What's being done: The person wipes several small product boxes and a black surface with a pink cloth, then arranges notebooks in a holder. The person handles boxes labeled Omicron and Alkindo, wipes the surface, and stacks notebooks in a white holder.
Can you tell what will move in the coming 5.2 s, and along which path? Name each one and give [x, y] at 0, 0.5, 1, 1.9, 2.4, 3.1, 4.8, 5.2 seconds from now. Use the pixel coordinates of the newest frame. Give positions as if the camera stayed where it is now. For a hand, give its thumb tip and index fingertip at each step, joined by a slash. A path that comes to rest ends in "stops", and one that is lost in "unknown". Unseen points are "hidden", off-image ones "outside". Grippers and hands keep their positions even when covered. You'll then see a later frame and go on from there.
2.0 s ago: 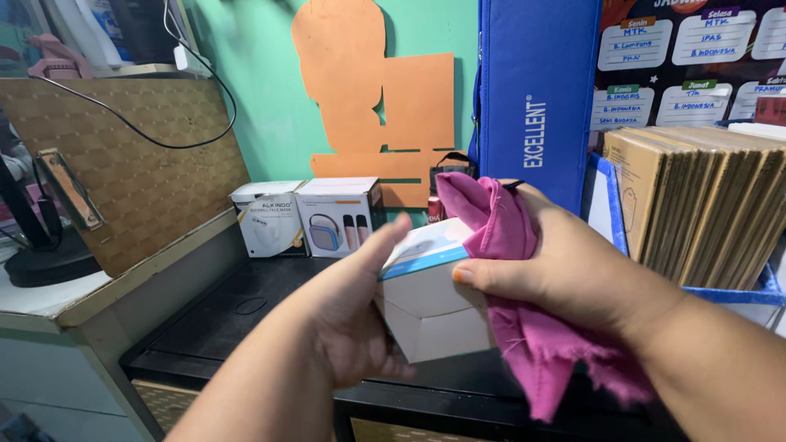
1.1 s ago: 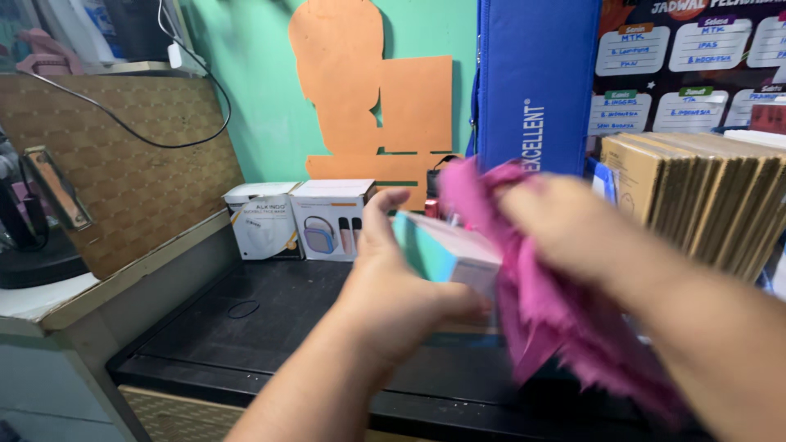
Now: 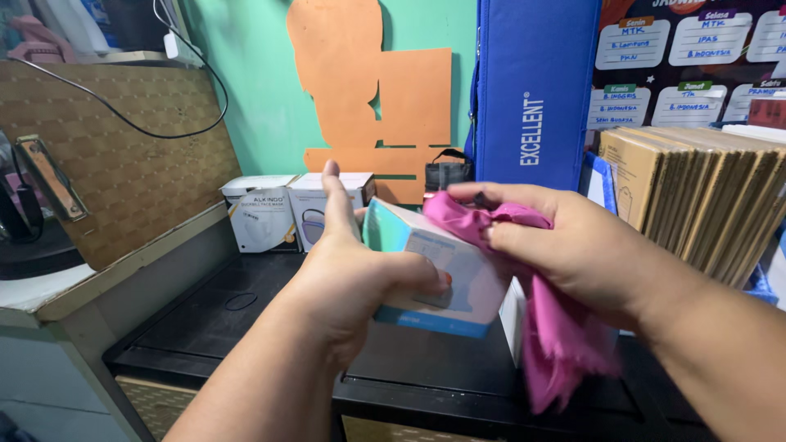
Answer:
pink cloth: [550, 307] [579, 327] [549, 313] [518, 348] [525, 319] [534, 321] [657, 336] [721, 359]
small white and blue product box: [440, 268] [472, 286] [455, 288] [439, 253] [435, 256] [473, 241] [519, 229] [542, 242]
left hand: [447, 269]/[327, 176] [478, 294]/[365, 166] [448, 283]/[352, 197] [407, 206]/[439, 217] [393, 206]/[439, 219] [462, 206]/[488, 222] [508, 164]/[506, 183] [529, 177]/[511, 194]
right hand: [480, 233]/[448, 199] [490, 230]/[456, 206] [477, 225]/[445, 210] [478, 257]/[502, 174] [507, 209]/[466, 221] [531, 214]/[512, 222] [655, 234]/[635, 251] [630, 231]/[630, 264]

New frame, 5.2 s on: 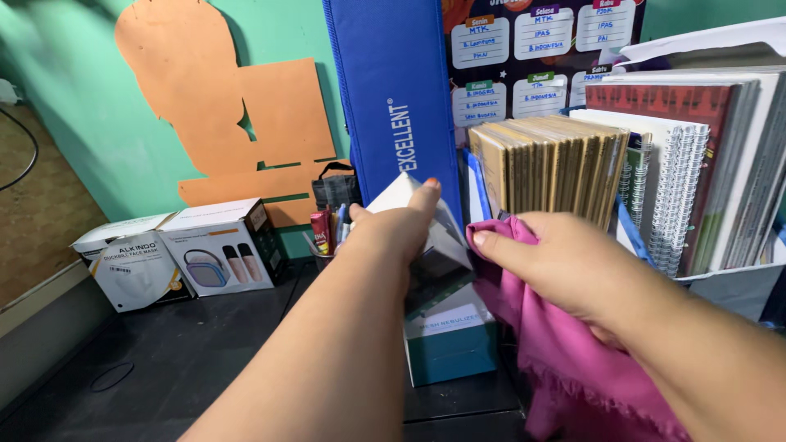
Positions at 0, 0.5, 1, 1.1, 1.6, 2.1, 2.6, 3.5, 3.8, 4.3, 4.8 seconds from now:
pink cloth: [559, 344] [540, 286] [284, 314] [297, 330] [305, 352] [300, 342] [320, 376] [290, 337] [294, 310] [311, 295] [300, 318]
small white and blue product box: [427, 246] [438, 270] [409, 261] stops
white and black karaoke speaker box: [224, 248] [224, 248] [224, 248] [224, 248] [217, 242] [210, 252] [207, 298] [242, 353] [267, 348] [258, 343] [249, 343]
left hand: [409, 183]/[399, 201] [417, 239]/[386, 236] [210, 291]/[209, 272] [209, 287]/[206, 263] [241, 254]/[224, 216] [226, 247]/[228, 247] [181, 292]/[175, 285] [185, 324]/[180, 282] [207, 323]/[173, 298] [206, 329]/[223, 272] [186, 315]/[217, 291]
right hand: [473, 234]/[482, 264] [478, 160]/[503, 167] [289, 321]/[293, 289] [309, 344]/[305, 310] [312, 354]/[314, 328] [313, 357]/[307, 315] [303, 327]/[303, 297] [213, 298]/[188, 286] [234, 285]/[215, 269] [248, 265]/[238, 258] [260, 265]/[250, 263]

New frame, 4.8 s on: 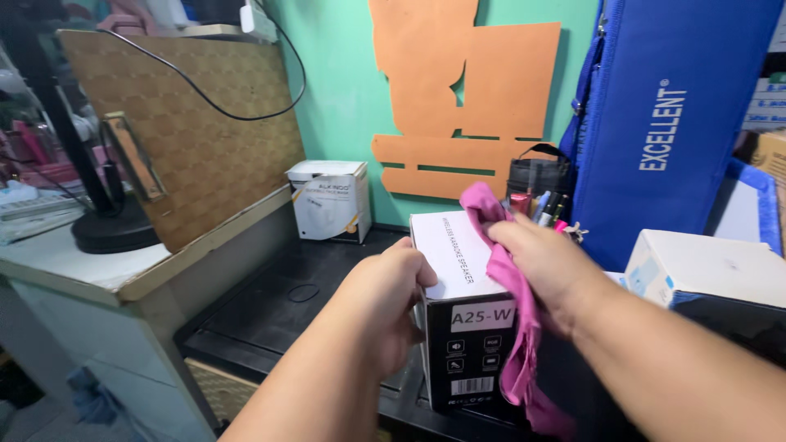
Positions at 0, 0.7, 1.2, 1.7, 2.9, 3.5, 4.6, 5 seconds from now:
pink cloth: [516, 301] [551, 384] [551, 386] [529, 369] [550, 368] [548, 363] [504, 347] [571, 401]
white and black karaoke speaker box: [464, 309] [459, 301] [471, 300] [464, 301] [445, 304] [451, 309] [450, 304] [465, 327]
left hand: [437, 264]/[448, 248] [451, 247]/[449, 238] [464, 249]/[457, 243] [460, 247]/[453, 243] [421, 277]/[433, 286] [421, 325]/[425, 244] [478, 243]/[436, 261] [457, 263]/[414, 241]
right hand: [487, 234]/[468, 228] [497, 273]/[475, 272] [502, 276]/[476, 284] [499, 269]/[472, 276] [510, 262]/[501, 256] [505, 239]/[483, 253] [465, 375]/[524, 266] [504, 277]/[489, 254]

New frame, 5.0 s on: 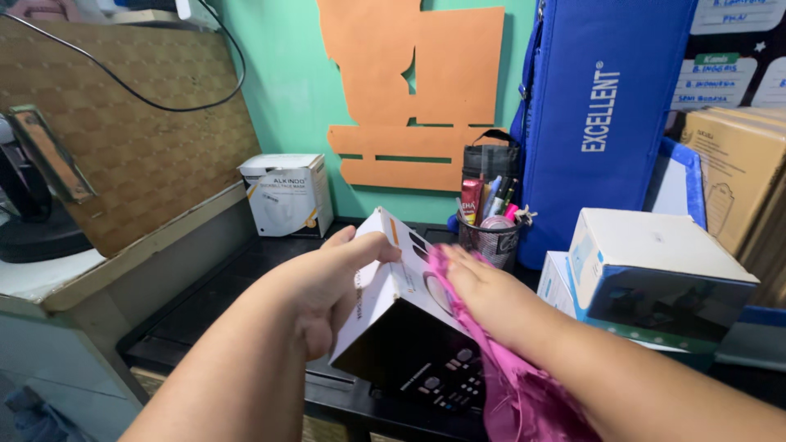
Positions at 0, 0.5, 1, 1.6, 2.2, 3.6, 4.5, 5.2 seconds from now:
pink cloth: [510, 374] [489, 378] [485, 325] [509, 353] [437, 368] [518, 336] [455, 371] [449, 374]
white and black karaoke speaker box: [405, 313] [400, 311] [396, 304] [419, 301] [384, 301] [422, 292] [387, 274] [376, 316]
left hand: [390, 250]/[354, 231] [406, 246]/[369, 225] [404, 277]/[357, 211] [404, 275]/[386, 204] [388, 258]/[350, 213] [430, 262]/[381, 183] [382, 309]/[411, 200] [367, 229]/[353, 204]
right hand: [441, 260]/[430, 238] [444, 271]/[428, 256] [449, 192]/[431, 217] [480, 204]/[470, 216] [441, 278]/[440, 238] [466, 186]/[449, 215] [468, 233]/[457, 241] [399, 252]/[386, 244]

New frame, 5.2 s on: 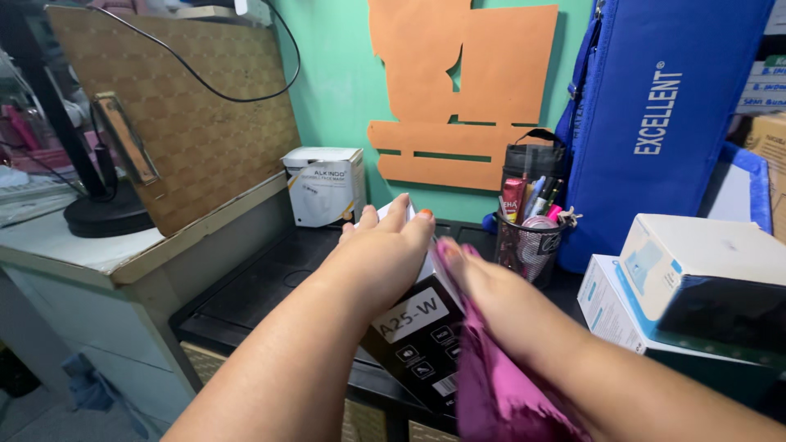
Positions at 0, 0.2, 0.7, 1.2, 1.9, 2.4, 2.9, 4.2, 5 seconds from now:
pink cloth: [491, 374] [478, 376] [500, 385] [489, 390] [504, 378] [597, 329] [638, 317] [393, 310] [395, 315]
white and black karaoke speaker box: [418, 313] [407, 322] [416, 325] [421, 323] [438, 319] [485, 316] [511, 293] [554, 286] [554, 286]
left hand: [415, 228]/[398, 203] [417, 241]/[425, 212] [415, 253]/[425, 228] [433, 238]/[438, 219] [489, 245]/[452, 209] [580, 252]/[516, 223] [574, 223]/[548, 188] [334, 233]/[319, 186] [327, 203]/[328, 171]
right hand: [447, 251]/[429, 243] [446, 247]/[429, 234] [450, 259]/[440, 266] [469, 266]/[452, 265] [493, 266]/[459, 269] [673, 183]/[628, 223] [716, 122]/[667, 172] [399, 275]/[416, 256] [398, 270]/[416, 253]

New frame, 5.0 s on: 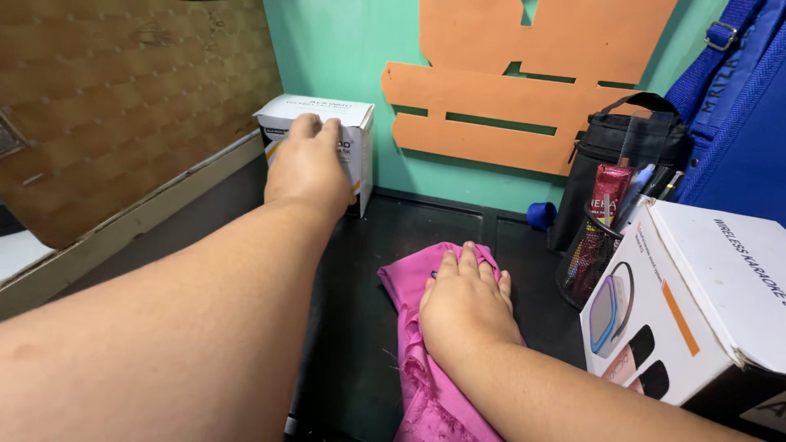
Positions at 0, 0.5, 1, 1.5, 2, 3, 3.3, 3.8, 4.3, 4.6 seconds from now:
pink cloth: [424, 344] [427, 349] [427, 360] [438, 410] hidden hidden hidden hidden outside [637, 398]
white Alkindo face mask box: [319, 153] [317, 157] [324, 189] [219, 314] hidden hidden hidden hidden [466, 124] [449, 134]
left hand: [331, 170]/[335, 118] [333, 184]/[324, 109] [329, 211]/[283, 124] [251, 361]/[95, 152] unknown
right hand: [432, 280]/[455, 253] [432, 279]/[455, 251] [436, 283]/[442, 270] [523, 184]/[526, 176] unknown

